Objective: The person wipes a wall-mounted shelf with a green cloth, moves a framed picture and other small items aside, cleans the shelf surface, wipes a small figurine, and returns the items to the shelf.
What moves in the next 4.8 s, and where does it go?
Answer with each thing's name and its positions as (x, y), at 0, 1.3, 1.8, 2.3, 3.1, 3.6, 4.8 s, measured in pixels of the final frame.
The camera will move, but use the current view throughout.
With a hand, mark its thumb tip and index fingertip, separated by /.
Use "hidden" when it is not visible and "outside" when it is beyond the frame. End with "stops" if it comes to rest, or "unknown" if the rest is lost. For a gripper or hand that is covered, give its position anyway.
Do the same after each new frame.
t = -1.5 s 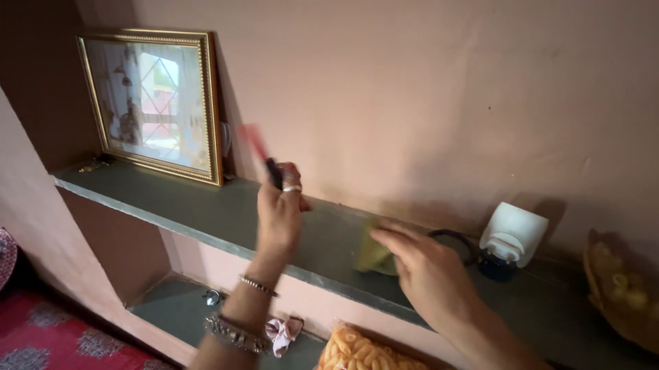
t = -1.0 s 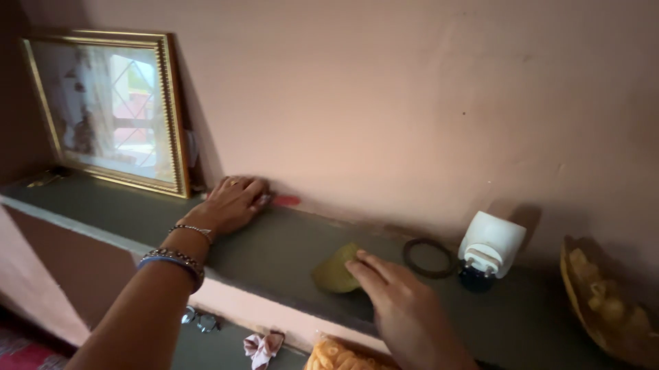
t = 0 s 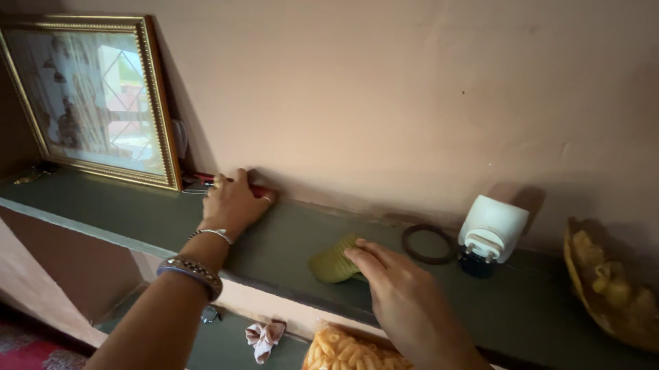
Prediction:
green cloth: (337, 261) (338, 260) (392, 257) (352, 215) (288, 234) (365, 199) (408, 241)
black marker with red cap: (253, 191) (209, 180) stops
dark bangle: (429, 244) (429, 244) (384, 226) (328, 205) (171, 177) (199, 205) (121, 203)
white plug-in vaporizer with blue bottle: (490, 234) (490, 234) (490, 234) (490, 234) (490, 234) (490, 234) (304, 169)
left hand: (271, 199)/(239, 174) (316, 198)/(317, 180) (396, 233)/(404, 223) (320, 197)/(321, 191) (168, 170)/(171, 168) (203, 214)/(209, 205) (323, 163)/(307, 124)
right hand: (376, 277)/(354, 248) (372, 274)/(354, 247) (407, 234)/(401, 226) (363, 202)/(347, 176) (312, 196)/(299, 200) (380, 170)/(363, 173) (411, 218)/(392, 222)

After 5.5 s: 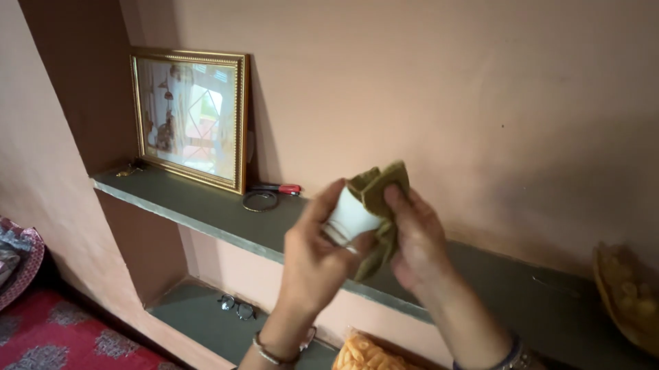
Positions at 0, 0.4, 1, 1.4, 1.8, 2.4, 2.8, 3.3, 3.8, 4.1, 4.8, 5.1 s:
green cloth: (380, 211) (359, 222) (331, 257) (346, 227) (340, 273) (423, 194) (385, 280) (399, 282) (335, 261) (305, 237) (327, 223) (392, 242)
white plug-in vaporizer with blue bottle: (350, 219) (334, 215) (313, 223) (305, 224) (304, 234) (251, 206) (210, 186) (229, 185) (225, 187) (226, 185) (238, 177) (239, 177)
left hand: (370, 234)/(343, 185) (329, 217)/(319, 198) (269, 221)/(278, 219) (327, 238)/(297, 217) (297, 237)/(298, 217) (249, 207)/(252, 186) (211, 202)/(189, 163) (246, 180)/(211, 164) (222, 191)/(213, 160) (231, 192)/(209, 168) (247, 196)/(204, 166) (248, 197)/(201, 166)
right hand: (394, 187)/(375, 183) (350, 237)/(348, 210) (339, 234)/(322, 223) (351, 221)/(341, 210) (337, 262)/(339, 235) (452, 161)/(440, 155) (383, 286)/(382, 267) (386, 285)/(401, 252) (332, 273)/(330, 245) (291, 243)/(303, 220) (316, 225)/(326, 208) (382, 246)/(395, 225)

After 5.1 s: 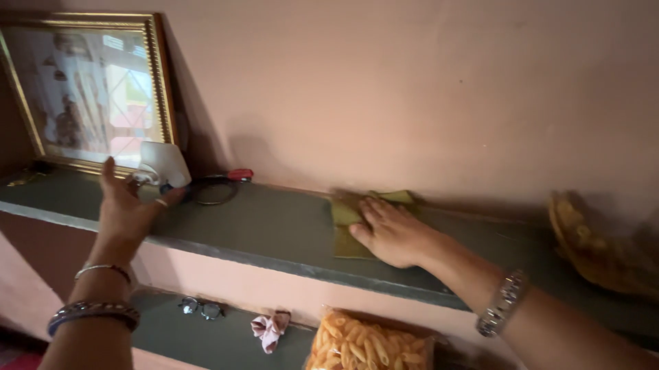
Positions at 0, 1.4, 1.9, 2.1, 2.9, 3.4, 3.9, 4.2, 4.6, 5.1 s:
green cloth: (362, 221) (452, 236) (428, 216) (437, 205) (448, 235) (404, 251) (398, 244) (427, 257) (436, 165) (437, 197)
white plug-in vaporizer with blue bottle: (164, 170) (200, 163) stops
golden leaf-shaped figurine: (589, 245) (589, 245) (589, 245) (589, 245) (589, 245) (589, 245) (579, 248) (503, 188) (417, 197) (413, 210)
left hand: (182, 193)/(109, 162) (438, 195)/(433, 182) (415, 225)/(421, 215) (413, 232)/(415, 212) (231, 187)/(227, 193) (615, 237)/(589, 231) (547, 231)/(553, 226) (462, 176)/(471, 175) (388, 172)/(400, 163) (384, 188)/(399, 177)
right hand: (353, 227)/(363, 201) (458, 231)/(460, 213) (435, 211)/(418, 206) (446, 199)/(433, 197) (427, 253)/(440, 226) (411, 268)/(400, 246) (414, 300)/(402, 251) (459, 272)/(453, 264) (457, 200)/(442, 174) (476, 210)/(446, 191)

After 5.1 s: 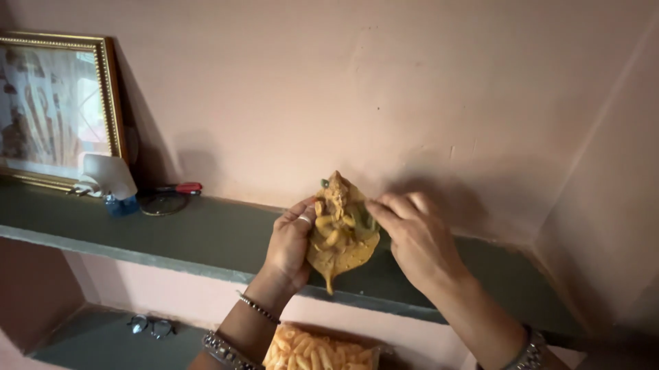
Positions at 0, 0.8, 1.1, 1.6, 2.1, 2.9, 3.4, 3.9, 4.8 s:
green cloth: (364, 216) (343, 258) (308, 231) (320, 234) (311, 236) (380, 239) (393, 222) (413, 244) (394, 220)
golden leaf-shaped figurine: (340, 228) (313, 216) (312, 209) (305, 205) (297, 205) (288, 206) (286, 204) (283, 206) (286, 210)
left hand: (314, 207)/(330, 197) (285, 198)/(295, 188) (286, 198)/(298, 192) (276, 201)/(291, 187) (266, 196)/(306, 184) (252, 200)/(298, 180) (251, 201)/(292, 182) (249, 203)/(289, 183) (248, 197)/(293, 184)
right hand: (399, 227)/(371, 210) (374, 272)/(352, 251) (329, 253)/(307, 234) (351, 265)/(332, 253) (344, 255)/(322, 231) (395, 189)/(373, 200) (423, 172)/(391, 178) (424, 196)/(413, 194) (399, 216)/(392, 218)

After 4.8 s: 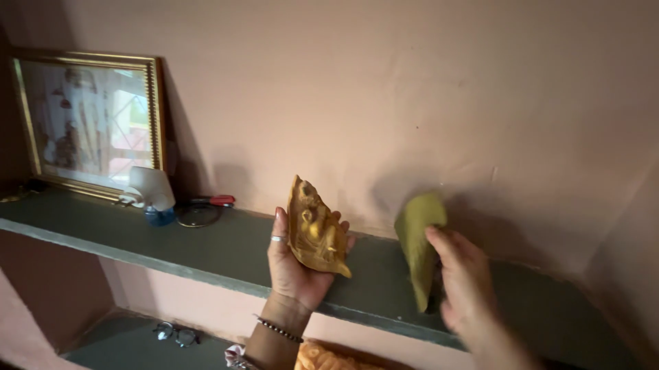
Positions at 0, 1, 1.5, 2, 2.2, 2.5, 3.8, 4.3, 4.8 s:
green cloth: (420, 242) (331, 250) (327, 249) (331, 273) (338, 276) (371, 275) (372, 261) (419, 242) (370, 260)
golden leaf-shaped figurine: (314, 227) (319, 216) (313, 215) (307, 222) (304, 227) (320, 239) (323, 248) (315, 254) (338, 256)
left hand: (275, 212)/(319, 201) (291, 215)/(329, 210) (286, 218)/(322, 207) (269, 218)/(312, 200) (264, 222)/(309, 199) (284, 230)/(331, 205) (291, 222)/(332, 215) (274, 228)/(332, 214) (311, 222)/(352, 228)
right hand: (426, 237)/(418, 239) (301, 287)/(304, 238) (308, 291)/(294, 240) (319, 313)/(311, 269) (332, 312)/(321, 274) (373, 291)/(349, 256) (381, 248)/(370, 237) (426, 203)/(419, 198) (366, 226)/(356, 208)

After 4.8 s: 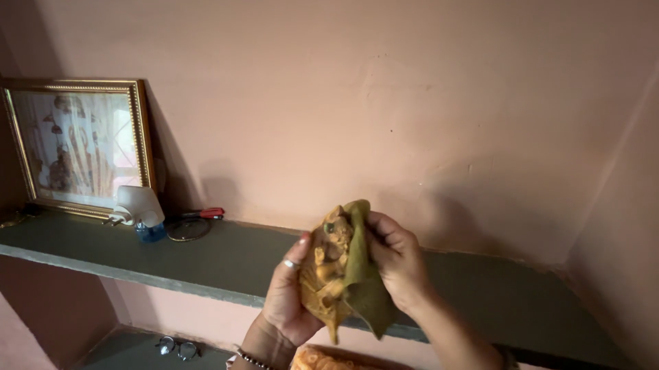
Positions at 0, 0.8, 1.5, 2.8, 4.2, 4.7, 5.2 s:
green cloth: (364, 269) (360, 275) (282, 309) (269, 358) (288, 320) (364, 263) (374, 276)
golden leaf-shaped figurine: (332, 267) (322, 266) (241, 318) (224, 358) (228, 338) (272, 278) (309, 269)
left hand: (302, 235)/(345, 238) (296, 242)/(324, 236) (229, 285)/(242, 271) (205, 331)/(216, 314) (238, 326)/(225, 287) (223, 248)/(259, 236) (264, 257)/(302, 235)
right hand: (358, 236)/(348, 218) (357, 245)/(350, 234) (269, 283)/(262, 259) (270, 328)/(255, 321) (270, 308)/(266, 291) (354, 243)/(349, 231) (353, 265)/(356, 246)

